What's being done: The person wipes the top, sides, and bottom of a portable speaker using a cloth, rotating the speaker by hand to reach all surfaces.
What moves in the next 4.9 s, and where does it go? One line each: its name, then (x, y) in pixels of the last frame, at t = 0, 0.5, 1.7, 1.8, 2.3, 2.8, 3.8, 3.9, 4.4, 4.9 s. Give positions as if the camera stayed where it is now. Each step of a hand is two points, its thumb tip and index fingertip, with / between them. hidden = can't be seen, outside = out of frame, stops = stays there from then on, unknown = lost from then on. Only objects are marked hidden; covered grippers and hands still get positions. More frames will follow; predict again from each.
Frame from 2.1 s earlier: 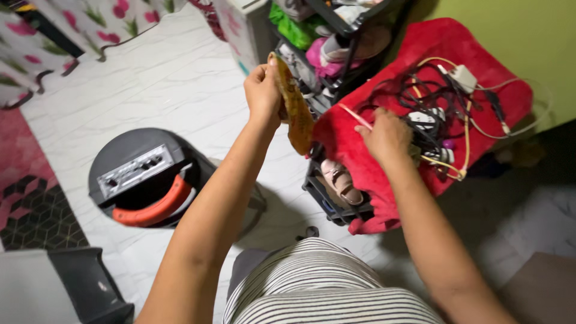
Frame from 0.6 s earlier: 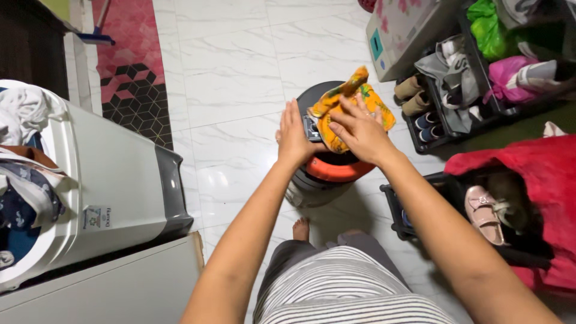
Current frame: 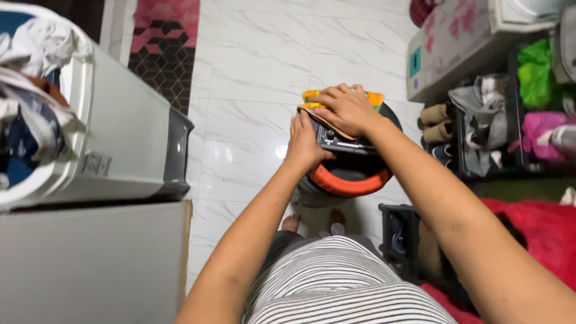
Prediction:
orange patterned cloth: (340, 103) (345, 107) (389, 103) (372, 110) (376, 110) (381, 110) (396, 124) (396, 123) (418, 147) (389, 153)
left hand: (335, 158)/(301, 106) (307, 157)/(292, 118) (309, 151)/(293, 118) (309, 149)/(293, 116) (308, 147)/(293, 114) (311, 148)/(295, 112) (315, 145)/(296, 110) stops
right hand: (316, 113)/(313, 100) (341, 104)/(346, 98) (384, 88)/(383, 63) (371, 104)/(365, 79) (348, 97)/(340, 86) (387, 139)/(380, 120) (383, 140)/(383, 121) (384, 136)/(385, 117) (450, 122)/(439, 113) (402, 128)/(389, 134)

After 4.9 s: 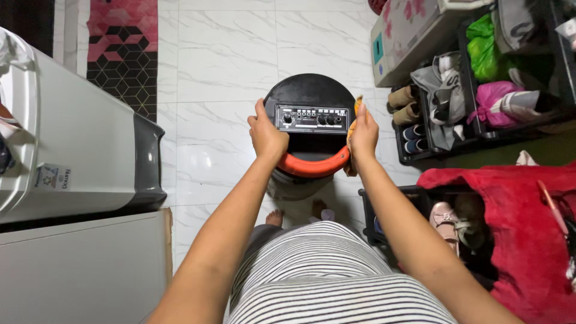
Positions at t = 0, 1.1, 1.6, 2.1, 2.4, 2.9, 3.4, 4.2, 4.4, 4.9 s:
black portable speaker with orange handle: (311, 128) (312, 129) (314, 128) (324, 127) (320, 129) (301, 135) (303, 134) (331, 125) (333, 126) (324, 139)
orange patterned cloth: (353, 135) (346, 159) (341, 151) (345, 160) (337, 157) (343, 133) (335, 129) (331, 156) (331, 158) (331, 162)
left hand: (281, 133)/(259, 98) (284, 134)/(262, 97) (284, 135)/(264, 97) (295, 134)/(274, 97) (292, 133)/(266, 102) (280, 86)/(251, 74) (306, 106)/(297, 87) (313, 106)/(305, 83) (317, 110)/(306, 85) (319, 115)/(305, 87)
right hand: (361, 108)/(352, 117) (297, 164)/(308, 155) (332, 159)/(329, 153) (291, 159)/(300, 148) (286, 170)/(303, 152) (325, 183)/(321, 163) (326, 136)/(325, 137) (299, 173)/(293, 149) (303, 174)/(297, 153) (303, 181)/(304, 154)

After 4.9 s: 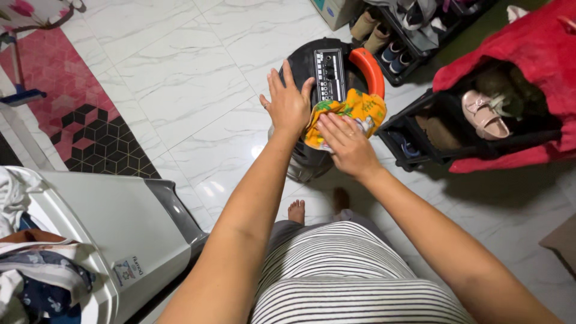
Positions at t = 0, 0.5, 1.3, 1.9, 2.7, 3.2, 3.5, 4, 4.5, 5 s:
black portable speaker with orange handle: (328, 99) (328, 94) (363, 79) (371, 79) (374, 84) (381, 84) (425, 104) stops
orange patterned cloth: (349, 115) (357, 95) (360, 80) (332, 46) (373, 66) (397, 51) (380, 56) (363, 55) (358, 49) (390, 64)
left hand: (312, 80)/(284, 61) (308, 79)/(277, 60) (308, 74)/(277, 54) (310, 74)/(277, 55) (309, 74)/(277, 59) (309, 74)/(280, 53) (322, 70)/(303, 51) (321, 38)/(298, 11) (307, 10)/(313, 5) (336, 54)/(327, 60)
right hand: (333, 147)/(321, 122) (346, 118)/(344, 97) (349, 103)/(332, 84) (341, 55)/(330, 35) (388, 48)/(374, 51) (434, 13)/(401, 11) (415, 51)/(395, 8) (407, 35)/(402, 22) (392, 61)/(391, 33) (431, 30)/(423, 26)

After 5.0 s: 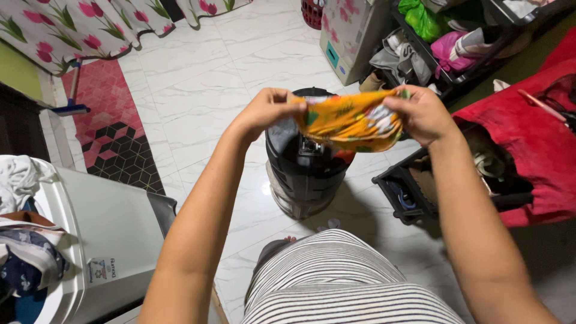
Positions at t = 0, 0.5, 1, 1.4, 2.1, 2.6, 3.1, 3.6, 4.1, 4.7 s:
black portable speaker with orange handle: (311, 153) (311, 153) (316, 121) (308, 112) (304, 111) (306, 112) (306, 122) (296, 121) (286, 110) (282, 110)
orange patterned cloth: (353, 121) (352, 148) (376, 137) (346, 146) (329, 135) (332, 131) (354, 150) (316, 139) (327, 108) (322, 127)
left hand: (305, 106)/(300, 110) (362, 110)/(361, 123) (310, 106)/(297, 94) (293, 113)/(287, 98) (295, 115)/(284, 98) (299, 116)/(287, 99) (304, 116)/(292, 99) stops
right hand: (389, 99)/(386, 95) (369, 114)/(349, 112) (372, 134)/(375, 127) (343, 170)/(339, 158) (334, 159)/(318, 142) (322, 148)/(317, 129) (372, 162)/(357, 148) (318, 119)/(319, 122) (324, 101)/(319, 114) (318, 115)/(319, 121)

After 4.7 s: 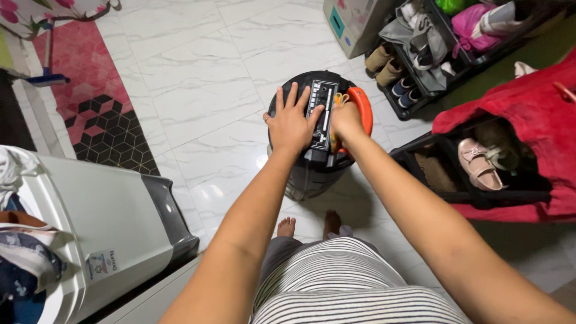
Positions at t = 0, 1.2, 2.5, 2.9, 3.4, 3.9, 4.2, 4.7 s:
black portable speaker with orange handle: (318, 128) (321, 129) (314, 134) (303, 129) (309, 131) (310, 134) (310, 141) (320, 146)
orange patterned cloth: (337, 119) (355, 97) (275, 112) (259, 129) (272, 129) (272, 132) (273, 88) (380, 78)
left hand: (321, 108)/(307, 88) (325, 108)/(310, 88) (246, 126)/(266, 120) (247, 130)/(269, 130) (252, 134)/(275, 125) (251, 131)/(272, 129) (267, 126)/(278, 130) (288, 128)/(265, 110)
right hand: (333, 105)/(333, 111) (365, 72)/(369, 56) (293, 113)/(277, 103) (270, 136)/(253, 116) (281, 131)/(269, 124) (285, 132)/(280, 130) (283, 89)/(276, 86) (384, 66)/(386, 62)

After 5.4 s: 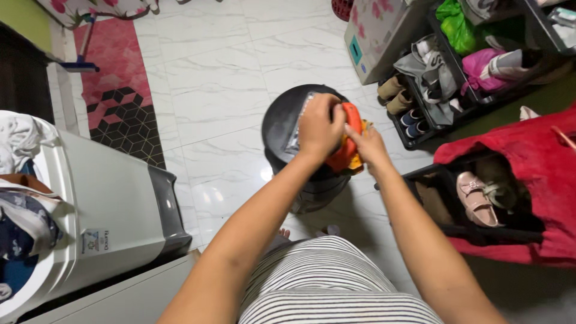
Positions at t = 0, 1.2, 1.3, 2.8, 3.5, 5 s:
black portable speaker with orange handle: (308, 142) (304, 154) (308, 155) (305, 149) (300, 140) (300, 138)
orange patterned cloth: (357, 148) (366, 155) (371, 152) (284, 120) (263, 121) (271, 118)
left hand: (338, 109)/(328, 100) (280, 146)/(271, 138) (277, 150)/(272, 146) (255, 152)/(255, 144) (246, 132)/(253, 149) (253, 132)/(252, 147)
right hand: (349, 128)/(350, 129) (372, 146)/(369, 142) (381, 139)/(379, 136) (295, 126)/(285, 112) (256, 122)/(266, 124) (270, 119)/(279, 118)

